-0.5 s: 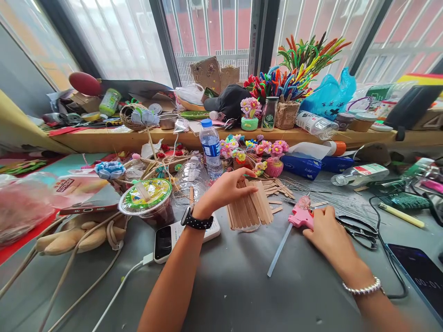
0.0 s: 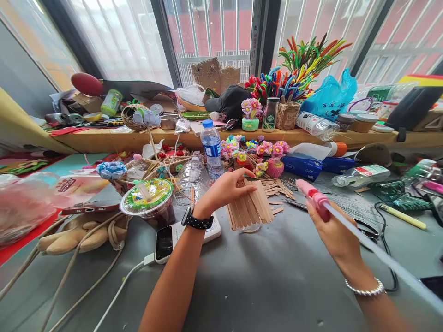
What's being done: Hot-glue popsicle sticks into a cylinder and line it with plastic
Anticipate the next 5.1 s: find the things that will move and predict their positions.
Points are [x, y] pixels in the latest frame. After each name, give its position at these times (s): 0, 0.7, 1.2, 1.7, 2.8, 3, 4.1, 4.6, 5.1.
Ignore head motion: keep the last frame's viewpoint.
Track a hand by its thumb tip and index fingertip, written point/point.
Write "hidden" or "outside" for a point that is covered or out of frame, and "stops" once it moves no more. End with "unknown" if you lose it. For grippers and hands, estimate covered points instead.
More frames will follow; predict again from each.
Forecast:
pink hot glue gun: [315, 197] [319, 204] [316, 207] [309, 209] [310, 201] [311, 199] [314, 205] stops
popsicle stick cylinder with plastic liner: [249, 206] [249, 206] [250, 207] [254, 209] [252, 206] [251, 207] [257, 210] stops
left hand: [257, 188]/[255, 180] [255, 181]/[250, 185] [249, 170]/[246, 175] [251, 171]/[249, 174] [240, 168]/[240, 174] [241, 168]/[241, 175] [247, 170]/[244, 172] stops
right hand: [310, 206]/[311, 204] [328, 198]/[300, 193] [321, 201]/[294, 196] [310, 205]/[292, 202] [316, 206]/[302, 208] [319, 204]/[307, 211] [300, 219]/[293, 213] [300, 218]/[294, 213] [301, 217]/[296, 210]

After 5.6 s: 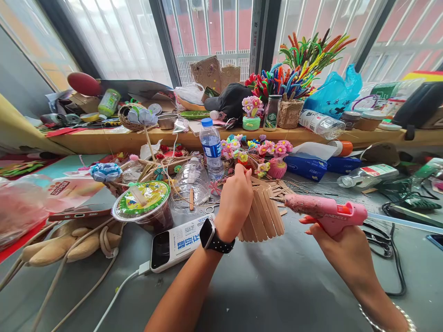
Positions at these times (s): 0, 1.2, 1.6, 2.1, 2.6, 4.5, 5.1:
pink hot glue gun: [328, 210] hidden [323, 211] [323, 211] hidden [351, 206] [333, 207]
popsicle stick cylinder with plastic liner: [260, 216] [261, 215] [261, 216] [261, 215] [261, 215] [258, 227] [269, 224]
single wooden popsicle stick: hidden hidden hidden hidden hidden [262, 187] [279, 210]
left hand: [248, 172]/[247, 176] [249, 172]/[248, 176] [249, 172]/[247, 177] [249, 173]/[247, 177] [250, 172]/[248, 176] [252, 192]/[251, 198] [269, 209]/[268, 215]

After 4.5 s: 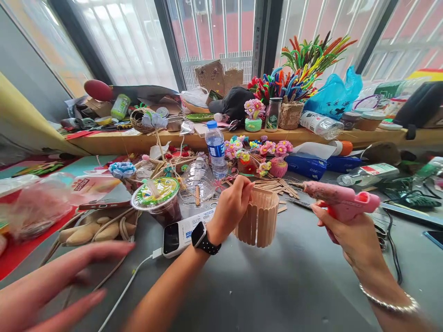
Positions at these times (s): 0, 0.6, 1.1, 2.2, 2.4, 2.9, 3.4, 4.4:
pink hot glue gun: [343, 200] [328, 201] [315, 196] [307, 200] [308, 200] [301, 203] [299, 203] [309, 202]
popsicle stick cylinder with plastic liner: [257, 217] [266, 212] stops
single wooden popsicle stick: [261, 183] [275, 200] hidden [297, 306] [302, 308] [296, 317] [296, 319] [293, 314]
left hand: [252, 186]/[252, 192] [266, 199]/[265, 206] [298, 219]/[302, 226] [307, 237]/[314, 260] [307, 237]/[313, 256] [301, 242]/[303, 256] [303, 242]/[302, 255] [303, 238]/[317, 250]
right hand: [314, 207]/[317, 206] [305, 207]/[312, 217] [312, 209]/[311, 196] [304, 215]/[310, 211] [306, 214]/[310, 207] [302, 219]/[304, 208] [301, 219]/[302, 206] [311, 216]/[314, 205]

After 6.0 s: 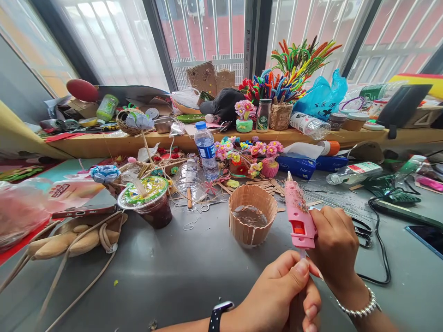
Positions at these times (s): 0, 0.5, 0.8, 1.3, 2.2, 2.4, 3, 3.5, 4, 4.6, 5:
left hand: [308, 259]/[317, 274] [306, 256]/[330, 273] [302, 253]/[322, 274] [307, 260]/[318, 281] [309, 264]/[322, 286] [314, 268]/[324, 289] [313, 270]/[325, 291] [307, 262]/[318, 282] [311, 268]/[323, 290] [307, 263]/[320, 284] [307, 263]/[320, 284]
right hand: [305, 216]/[309, 233] [304, 214]/[302, 222] [302, 215]/[299, 212] [303, 216]/[306, 230] [300, 217]/[303, 224] [304, 216]/[306, 226] [305, 217]/[307, 229] [301, 216]/[300, 220] [303, 217]/[306, 229] [300, 216]/[302, 225] [300, 218]/[301, 227]

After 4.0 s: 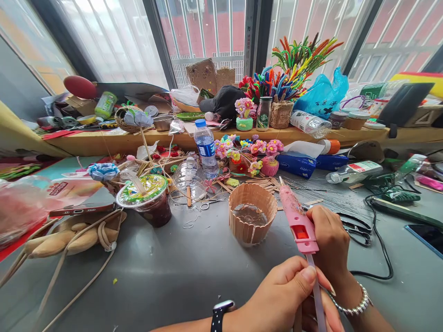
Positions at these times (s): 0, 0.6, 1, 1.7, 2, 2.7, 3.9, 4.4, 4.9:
pink hot glue gun: [298, 219] [295, 216] [295, 218] [296, 216] [296, 218] [332, 216] [325, 218] stops
left hand: [311, 266]/[324, 289] [308, 261]/[321, 283] [307, 261]/[321, 283] [306, 261]/[321, 284] [307, 261]/[321, 283] [310, 262]/[324, 280] [279, 236]/[280, 218] [255, 214]/[265, 213] [262, 228]/[267, 229]
right hand: [304, 216]/[307, 228] [300, 215]/[302, 224] [300, 217]/[301, 225] [300, 216]/[299, 220] [301, 215]/[303, 226] [302, 214]/[307, 216] [313, 233]/[321, 234] [315, 236]/[323, 238] [311, 234]/[319, 238]

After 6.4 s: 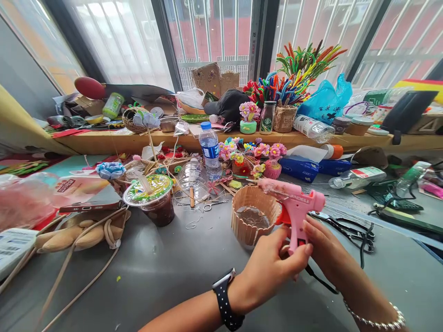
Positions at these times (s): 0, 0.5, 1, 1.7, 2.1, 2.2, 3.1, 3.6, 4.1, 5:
pink hot glue gun: [294, 203] [227, 160] [215, 160] [269, 182] [315, 175] [313, 179] [298, 197] [294, 202] [290, 205] [292, 205]
popsicle stick cylinder with plastic liner: [254, 216] [254, 216] [254, 216] [254, 216] [254, 216] [254, 219] [240, 215] [235, 215] [229, 196] [239, 196]
left hand: [313, 247]/[309, 249] [259, 194]/[257, 202] [242, 182]/[242, 193] [293, 235]/[278, 226] [257, 235]/[249, 227] [252, 233]/[244, 228] [238, 243]/[236, 233] [232, 206]/[230, 210] [215, 176]/[212, 185] [219, 177]/[215, 186]
right hand: [299, 223]/[284, 221] [293, 236]/[291, 233] [291, 224]/[287, 216] [276, 200]/[273, 203] [320, 184]/[307, 188] [317, 188]/[306, 193] [298, 211]/[305, 207] [299, 214]/[302, 213] [284, 216]/[287, 209] [263, 223]/[267, 227]

